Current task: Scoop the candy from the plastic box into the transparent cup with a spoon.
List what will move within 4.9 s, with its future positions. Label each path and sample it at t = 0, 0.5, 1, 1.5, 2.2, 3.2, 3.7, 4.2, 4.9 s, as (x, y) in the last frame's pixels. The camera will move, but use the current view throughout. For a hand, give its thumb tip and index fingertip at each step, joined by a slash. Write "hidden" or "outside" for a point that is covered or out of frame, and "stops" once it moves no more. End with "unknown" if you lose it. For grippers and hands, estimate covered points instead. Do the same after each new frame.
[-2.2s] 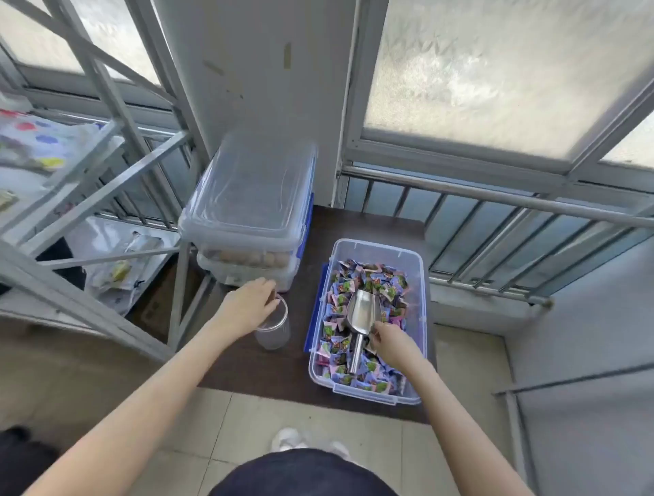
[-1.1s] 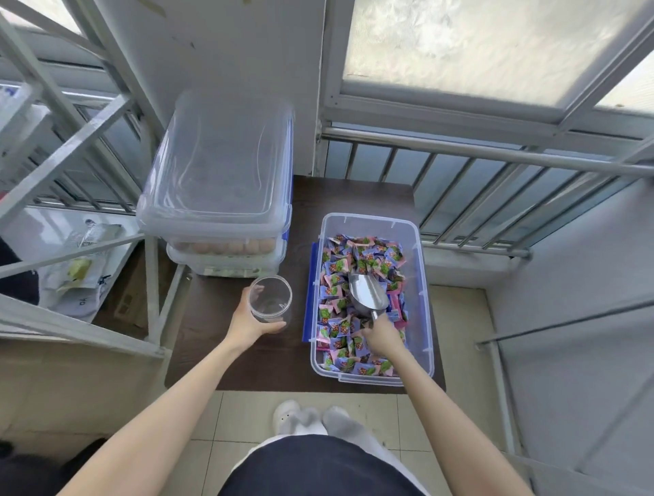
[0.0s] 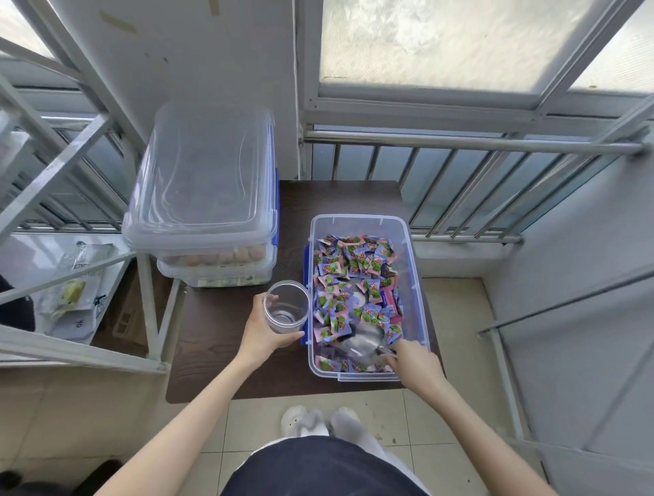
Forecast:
transparent plastic cup: (286, 308) (291, 312) (291, 310) (291, 313) (291, 307) (293, 280) (295, 284) stops
metal scoop: (364, 345) (349, 341) (344, 304) (334, 275) (342, 285) (356, 287) (346, 290) (353, 286) (355, 275)
bunch of wrapped candies: (341, 317) (343, 302) (343, 280) (333, 255) (340, 268) (343, 277) (333, 285) (340, 286) (323, 285)
left hand: (304, 336)/(278, 300) (313, 336)/(275, 301) (315, 327)/(273, 303) (314, 328)/(273, 307) (314, 325)/(273, 298) (308, 302)/(284, 266) (310, 307)/(289, 267) stops
right hand: (386, 354)/(399, 364) (369, 348)/(377, 354) (353, 321)/(357, 330) (333, 295)/(334, 303) (346, 308)/(346, 311) (384, 314)/(391, 318) (383, 307)/(391, 310) (390, 295)/(402, 295) (386, 274)/(402, 273)

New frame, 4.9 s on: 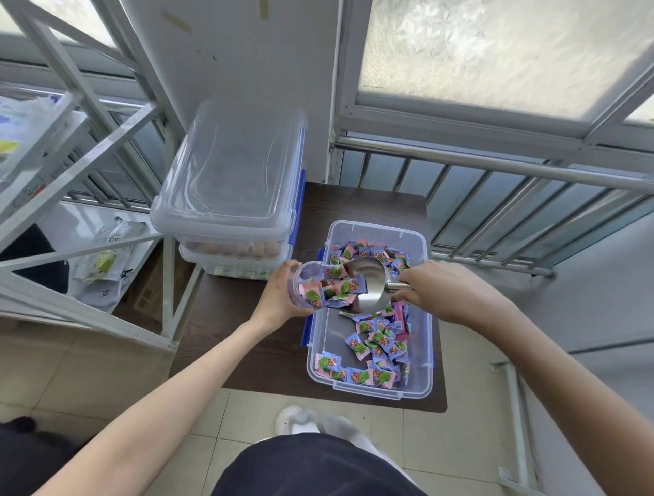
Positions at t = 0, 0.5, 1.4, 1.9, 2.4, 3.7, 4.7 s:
transparent plastic cup: (309, 286) (303, 284) (305, 289) (308, 295) (300, 297) (301, 297) (306, 292)
metal scoop: (362, 285) (356, 273) (389, 371) (379, 311) (366, 294) (376, 292) (343, 293)
bunch of wrapped candies: (327, 290) (302, 286) (304, 292) (307, 297) (299, 298) (300, 299) (308, 294)
left hand: (320, 311)/(304, 269) (314, 311)/(297, 270) (317, 315)/(295, 277) (320, 318)/(291, 279) (320, 317)/(283, 287) (319, 318)/(286, 289) (320, 319)/(298, 278)
right hand: (393, 289)/(410, 291) (387, 275)/(406, 274) (418, 365)/(417, 366) (387, 335)/(391, 337) (367, 314)/(375, 316) (376, 319)/(379, 316) (378, 304)/(391, 305)

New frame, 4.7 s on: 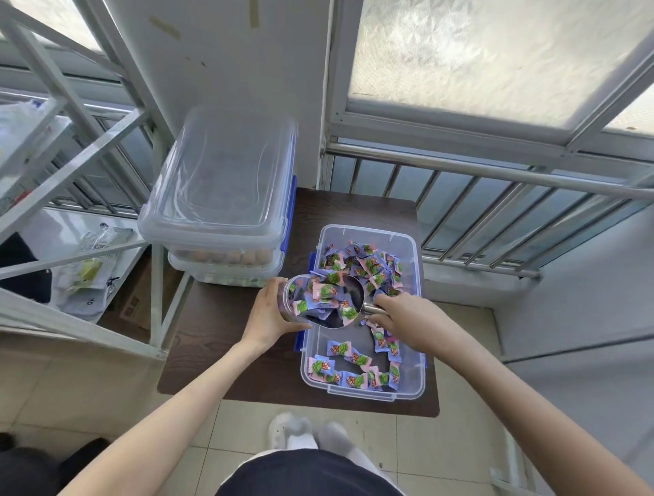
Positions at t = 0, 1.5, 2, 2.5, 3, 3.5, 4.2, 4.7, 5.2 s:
transparent plastic cup: (298, 300) (291, 294) (291, 295) (289, 293) (286, 290) (286, 289) (288, 296) (290, 303) (290, 297)
metal scoop: (336, 301) (348, 286) (337, 288) (352, 277) (327, 280) (322, 281) (355, 331) (341, 303) (373, 316)
bunch of wrapped candies: (300, 302) (293, 294) (292, 295) (290, 293) (283, 290) (283, 289) (289, 296) (291, 302) (291, 297)
left hand: (313, 326)/(291, 286) (310, 322)/(285, 284) (313, 321)/(287, 285) (308, 318)/(279, 283) (308, 314)/(278, 280) (309, 314)/(281, 278) (306, 322)/(281, 288) stops
right hand: (371, 311)/(384, 312) (383, 284)/(392, 278) (374, 288)/(383, 283) (392, 281)/(404, 278) (366, 285)/(380, 289) (360, 289)/(376, 296) (375, 343)/(384, 351) (345, 333)/(349, 337) (386, 348)/(387, 353)

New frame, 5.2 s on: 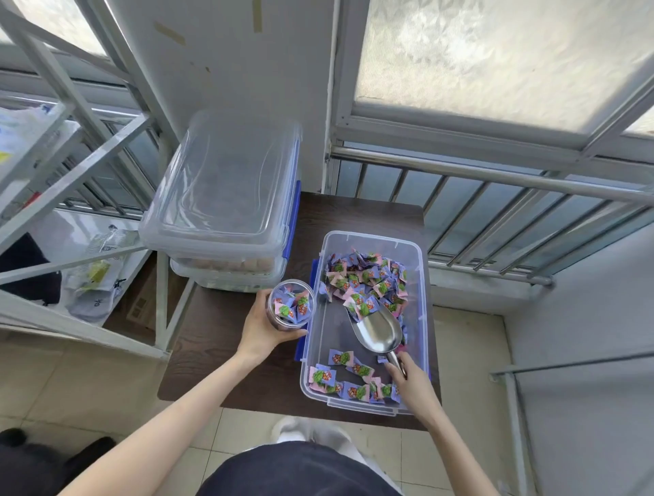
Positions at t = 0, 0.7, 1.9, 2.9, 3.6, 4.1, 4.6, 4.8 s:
transparent plastic cup: (290, 306) (297, 307) (290, 302) (288, 299) (264, 317) (269, 310) (271, 315) (271, 315)
metal scoop: (375, 327) (349, 315) (352, 316) (352, 289) (356, 320) (351, 308) (346, 314) (346, 314)
bunch of wrapped candies: (291, 306) (298, 307) (293, 298) (289, 297) (264, 313) (269, 307) (270, 312) (270, 312)
left hand: (308, 334)/(282, 297) (312, 337)/(287, 299) (311, 329)/(283, 293) (307, 326)/(278, 289) (287, 336)/(256, 314) (291, 331)/(257, 306) (261, 319)/(254, 304) (236, 285)/(230, 273)
right hand: (388, 361)/(389, 366) (383, 344)/(397, 352) (389, 334)/(405, 344) (382, 323)/(390, 334) (359, 346)/(372, 342) (347, 339)/(362, 334) (348, 321)/(356, 316) (330, 270)/(337, 265)

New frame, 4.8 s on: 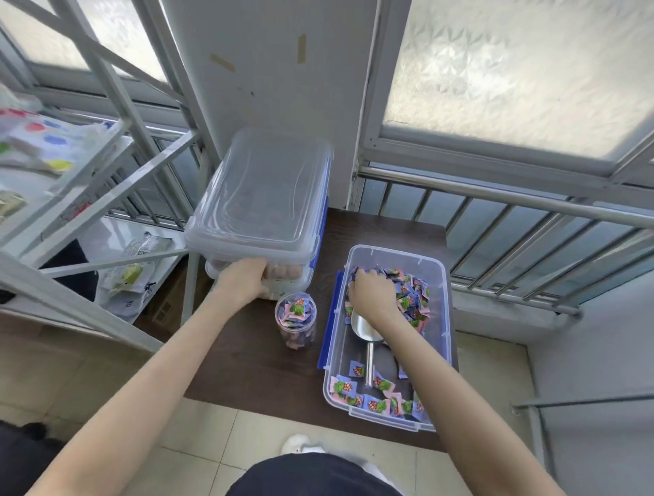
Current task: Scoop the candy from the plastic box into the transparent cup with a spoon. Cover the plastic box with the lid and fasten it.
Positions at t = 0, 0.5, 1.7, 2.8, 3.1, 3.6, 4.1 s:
clear plastic box lid: (263, 193) (267, 187) (356, 241) (392, 333) stops
left hand: (267, 288)/(262, 276) (238, 204)/(221, 188) (292, 245)/(304, 213) (338, 356)/(353, 321) (339, 352)/(350, 318) (340, 342)/(341, 314) (343, 341)/(339, 313)
right hand: (356, 279)/(363, 276) (291, 223)/(296, 205) (376, 264)/(394, 241) (416, 363)/(430, 340) stops

